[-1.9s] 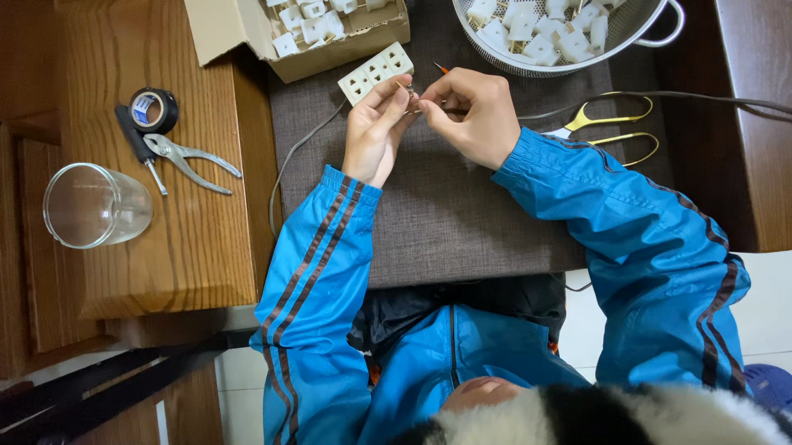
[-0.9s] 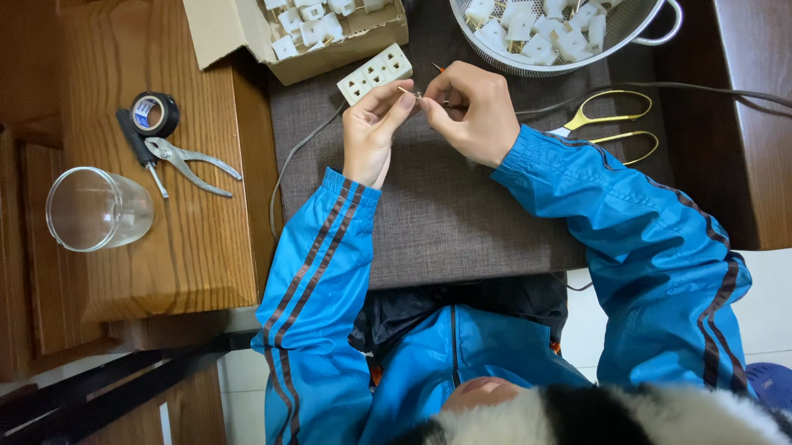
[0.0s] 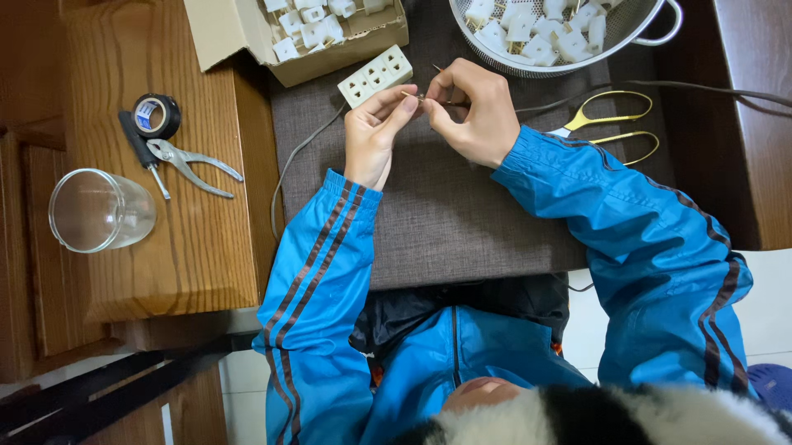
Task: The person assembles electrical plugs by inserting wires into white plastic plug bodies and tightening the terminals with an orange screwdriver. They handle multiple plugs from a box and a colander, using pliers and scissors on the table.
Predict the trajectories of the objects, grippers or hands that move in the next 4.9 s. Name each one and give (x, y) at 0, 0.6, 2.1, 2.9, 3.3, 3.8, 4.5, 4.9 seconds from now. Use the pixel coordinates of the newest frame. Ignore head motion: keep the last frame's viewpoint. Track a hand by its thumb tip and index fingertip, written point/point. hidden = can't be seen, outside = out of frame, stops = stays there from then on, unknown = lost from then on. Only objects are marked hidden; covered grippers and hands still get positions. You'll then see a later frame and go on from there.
brass plug pin: (412, 95) (410, 94) (404, 91) (394, 88) (412, 94) (405, 112) (411, 110) (416, 111)
grey electrical cable: (569, 101) (570, 104) (569, 110) (586, 113) (604, 102) (625, 121) (632, 122) (634, 123)
left hand: (414, 102)/(414, 89) (414, 100)/(413, 89) (408, 96)/(408, 89) (397, 93)/(400, 89) (418, 106)/(424, 108) (421, 107)/(427, 107) (423, 108)/(432, 106) (429, 111)/(437, 111)
right hand: (427, 101)/(433, 100) (427, 101)/(431, 101) (419, 105)/(425, 101) (433, 82)/(435, 89) (434, 71)/(437, 81) (438, 76)/(442, 78) (436, 95)/(434, 91) (438, 95)/(450, 99)

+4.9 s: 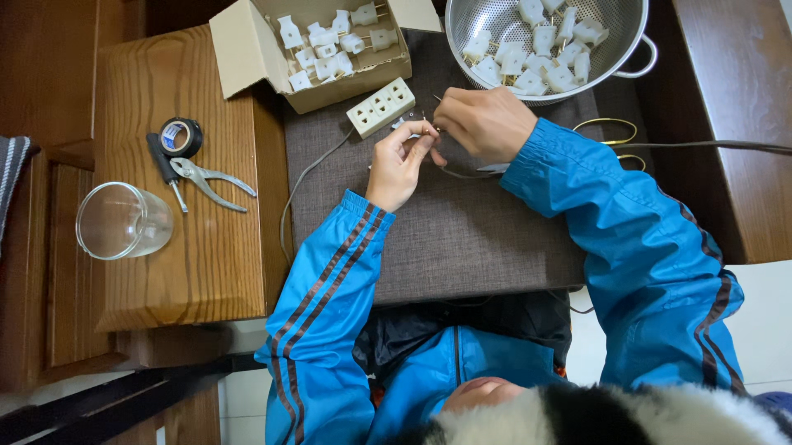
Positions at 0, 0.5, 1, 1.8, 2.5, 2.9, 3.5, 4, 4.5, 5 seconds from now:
brass plug pin: (418, 135) (416, 136) (412, 121) (411, 120) (411, 119) (412, 119) (408, 116) (410, 119) (409, 121) (393, 113)
grey electrical cable: (616, 145) (616, 146) (604, 148) (598, 139) (600, 141) (600, 139) (597, 137) (596, 131) (595, 133) (575, 117)
left hand: (430, 135)/(437, 135) (429, 135)/(435, 133) (418, 128)/(423, 121) (416, 128)/(424, 116) (416, 126)/(420, 117) (417, 126)/(417, 119) (404, 120)/(409, 114) (408, 120)/(414, 117) (410, 123)/(413, 119) (396, 117)/(400, 112)
right hand: (438, 120)/(449, 124) (439, 121)/(446, 124) (419, 135)/(421, 125) (422, 126)/(426, 121) (422, 126)/(425, 118) (423, 122)/(423, 120) (427, 125)/(419, 111) (420, 126)/(424, 125) (427, 115)/(432, 117) (422, 124)/(424, 122)

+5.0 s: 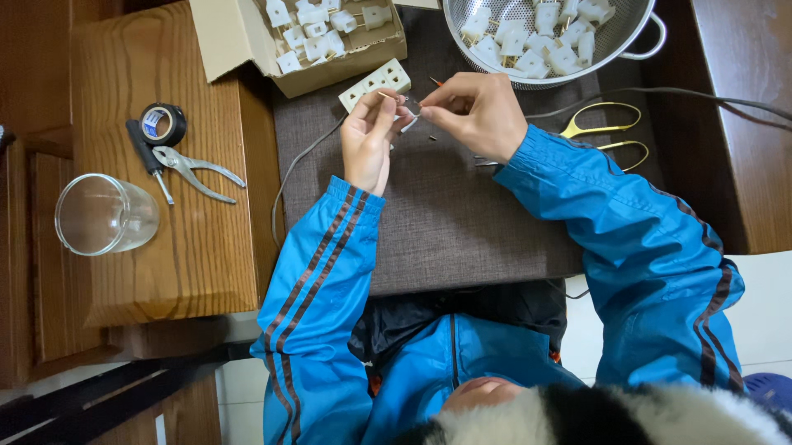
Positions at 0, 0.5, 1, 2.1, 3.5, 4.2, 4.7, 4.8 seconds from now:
brass plug pin: (389, 96) (401, 100) (404, 102) (396, 98) (380, 93) stops
left hand: (391, 101)/(395, 95) (399, 104)/(400, 87) (404, 106)/(403, 91) (400, 101)/(394, 90) (380, 100)/(375, 79) (388, 100)/(382, 81) (386, 99)/(382, 85) (378, 98)/(375, 83)
right hand: (420, 109)/(422, 106) (419, 116)/(420, 111) (420, 114)/(421, 111) (423, 119)/(426, 121) (437, 89)/(434, 79) (436, 96)/(440, 72) (439, 74)/(451, 57) (453, 59)/(448, 63)

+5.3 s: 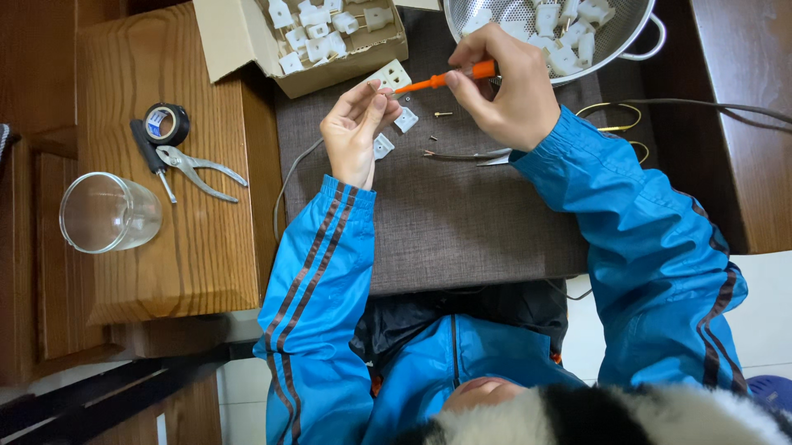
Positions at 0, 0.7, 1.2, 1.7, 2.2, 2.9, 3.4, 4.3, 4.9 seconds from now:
brass plug pin: (382, 93) (395, 100) (395, 100) (391, 98) (381, 93) (376, 89) (381, 97) (398, 104) (402, 107)
grey electrical cable: (594, 108) (594, 108) (594, 108) (594, 108) (594, 108) (587, 108) (578, 114) stops
left hand: (383, 97)/(379, 83) (391, 102)/(393, 85) (391, 104)/(396, 86) (390, 104)/(393, 84) (381, 101)/(377, 77) (380, 101)/(368, 71) (386, 103)/(385, 90) (401, 109)/(403, 98) (406, 112)/(408, 100)
right hand: (450, 72)/(459, 64) (449, 65)/(472, 68) (456, 54)/(475, 59) (462, 49)/(477, 52) (437, 90)/(449, 68) (431, 155)/(439, 151) (419, 122)/(426, 123) (419, 114)/(423, 114) (421, 115)/(425, 116)

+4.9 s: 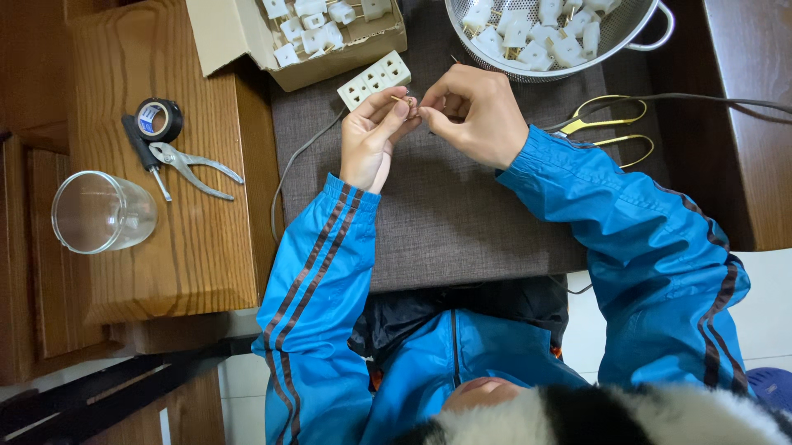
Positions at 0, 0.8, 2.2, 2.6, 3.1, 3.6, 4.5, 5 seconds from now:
right hand: (421, 109)/(425, 111) (421, 107)/(425, 109) (424, 107)/(428, 101) stops

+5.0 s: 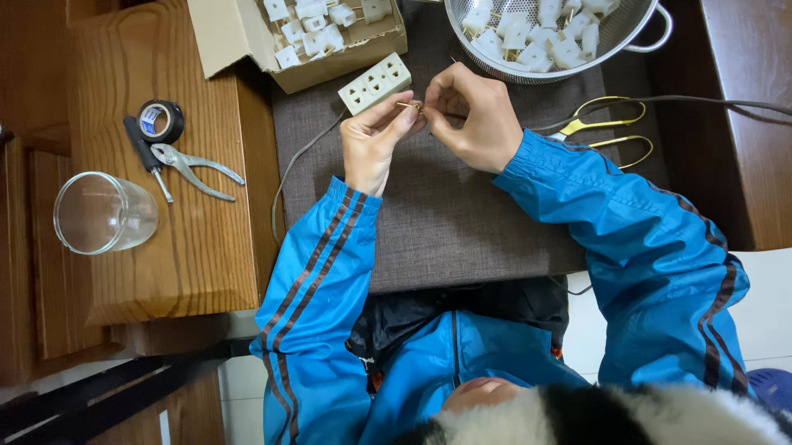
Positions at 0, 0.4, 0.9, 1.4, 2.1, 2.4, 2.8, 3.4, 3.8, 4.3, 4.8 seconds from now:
brass plug pin: (408, 105) (404, 99) (395, 99) (398, 99) (407, 103) (404, 99) (402, 101) (398, 98) (396, 96) (397, 98) (385, 93)
grey electrical cable: (582, 116) (579, 118) (577, 121) (579, 122) (579, 124) (580, 124) (580, 123) (579, 124) (581, 129) (582, 130) (640, 114)
left hand: (414, 113)/(412, 95) (409, 107)/(407, 83) (402, 104)/(398, 80) (400, 103)/(404, 88) (412, 109)/(415, 98) (405, 106)/(410, 95) (404, 105)/(416, 106) (407, 104)/(413, 98) (403, 104)/(413, 101) (403, 107)/(411, 102) (391, 101)/(398, 91)
right hand: (428, 107)/(432, 102) (418, 109)/(424, 100) (419, 112)/(421, 100) (418, 111)/(424, 111) (417, 109)/(427, 113) (423, 109)/(428, 111) (421, 112)/(424, 113) (414, 109)/(429, 107) (412, 115)/(428, 110) (412, 113)/(428, 108) (485, 61)/(495, 66)

